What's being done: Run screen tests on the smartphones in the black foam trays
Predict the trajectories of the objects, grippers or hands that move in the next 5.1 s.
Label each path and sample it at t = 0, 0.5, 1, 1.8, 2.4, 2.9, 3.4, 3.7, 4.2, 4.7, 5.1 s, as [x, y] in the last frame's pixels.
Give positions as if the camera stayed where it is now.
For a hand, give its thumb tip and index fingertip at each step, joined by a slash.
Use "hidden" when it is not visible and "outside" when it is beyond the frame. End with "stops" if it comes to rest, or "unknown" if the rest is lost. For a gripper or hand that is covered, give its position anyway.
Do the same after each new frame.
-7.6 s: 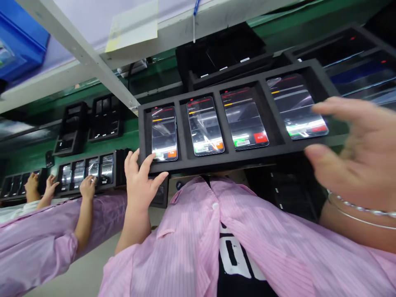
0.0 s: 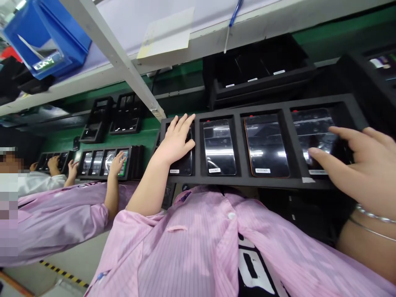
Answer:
left hand: [188, 141]/[193, 117] [185, 139]/[186, 114] [222, 145]/[223, 131] [216, 138]/[218, 124] [208, 164]/[206, 149] [215, 169]/[206, 148] [206, 156]/[197, 130] [209, 160]/[200, 138] stops
right hand: [311, 152]/[326, 130] [268, 161]/[282, 133] [239, 144]/[255, 125] [241, 143]/[254, 126] [253, 156]/[260, 138] [259, 154]/[269, 140] [277, 153]/[283, 126] [260, 160]/[262, 140] [257, 159]/[258, 145] [312, 155]/[321, 132] [295, 153]/[307, 130]

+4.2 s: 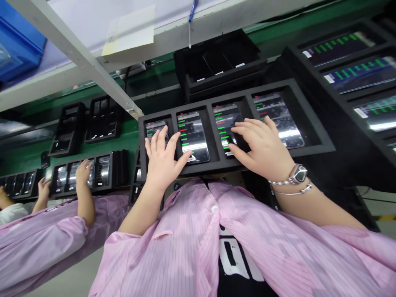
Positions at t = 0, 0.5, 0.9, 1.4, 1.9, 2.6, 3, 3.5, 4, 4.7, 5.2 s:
left hand: [189, 151]/[178, 134] [186, 151]/[177, 136] [188, 152]/[178, 136] [160, 155]/[146, 142] [161, 157]/[150, 143] [160, 156]/[144, 139] [159, 156]/[144, 139] [158, 156]/[144, 140] [169, 164]/[160, 149] [172, 165]/[165, 153] [170, 162]/[163, 150]
right hand: [230, 144]/[229, 132] [271, 134]/[274, 113] [259, 134]/[265, 114] [195, 158]/[196, 133] [224, 156]/[225, 131] [235, 152]/[233, 141] [234, 152]/[245, 115] [225, 153]/[242, 112] [210, 171]/[210, 138] [239, 162]/[260, 123] [235, 157]/[251, 127]

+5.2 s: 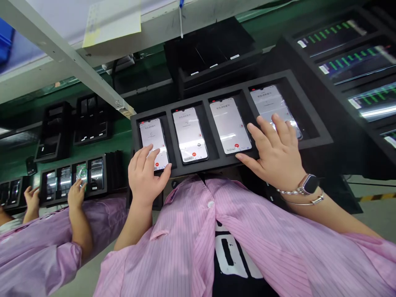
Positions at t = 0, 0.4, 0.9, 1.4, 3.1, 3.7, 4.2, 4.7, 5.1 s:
left hand: [168, 163]/[160, 151] [167, 162]/[161, 150] [167, 163]/[161, 151] [170, 166]/[164, 155] [151, 134]/[136, 122] [149, 136]/[136, 122] [157, 133]/[142, 119] [192, 161]/[190, 150] [165, 164]/[161, 150]
right hand: [235, 155]/[251, 123] [239, 153]/[264, 117] [271, 145]/[278, 124] [238, 160]/[243, 132] [272, 112]/[282, 100] unknown

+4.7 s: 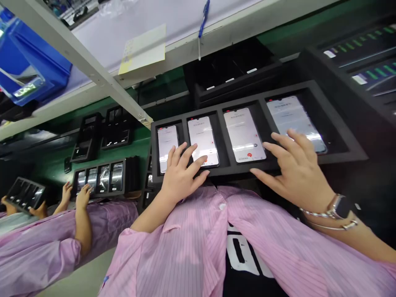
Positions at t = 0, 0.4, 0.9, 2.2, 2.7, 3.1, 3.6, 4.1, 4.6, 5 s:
left hand: [206, 171]/[204, 160] [180, 171]/[177, 159] [173, 177]/[170, 168] [189, 182]/[176, 159] [170, 179]/[164, 168] [164, 175]/[146, 158] [199, 150]/[190, 128] [192, 178]/[183, 160] [205, 155]/[195, 138] [206, 160]/[193, 137]
right hand: [253, 168]/[264, 145] [269, 166]/[282, 144] [280, 176]/[287, 147] [281, 180]/[330, 140] [263, 177]/[282, 138] [258, 170]/[261, 143] [258, 143]/[258, 120] [333, 164]/[312, 139] [247, 144]/[254, 128] [250, 153]/[247, 132]

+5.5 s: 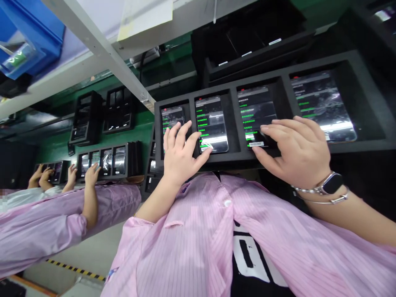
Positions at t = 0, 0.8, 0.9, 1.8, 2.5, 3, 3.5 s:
left hand: [210, 148]/[200, 136] [217, 153]/[203, 126] [219, 163]/[212, 133] [215, 160]/[214, 146] [215, 161]/[215, 146] [215, 161]/[215, 146] [223, 144]/[213, 125]
right hand: [254, 146]/[260, 131] [246, 149]/[262, 122] [245, 152]/[255, 133] [243, 150]/[255, 140] stops

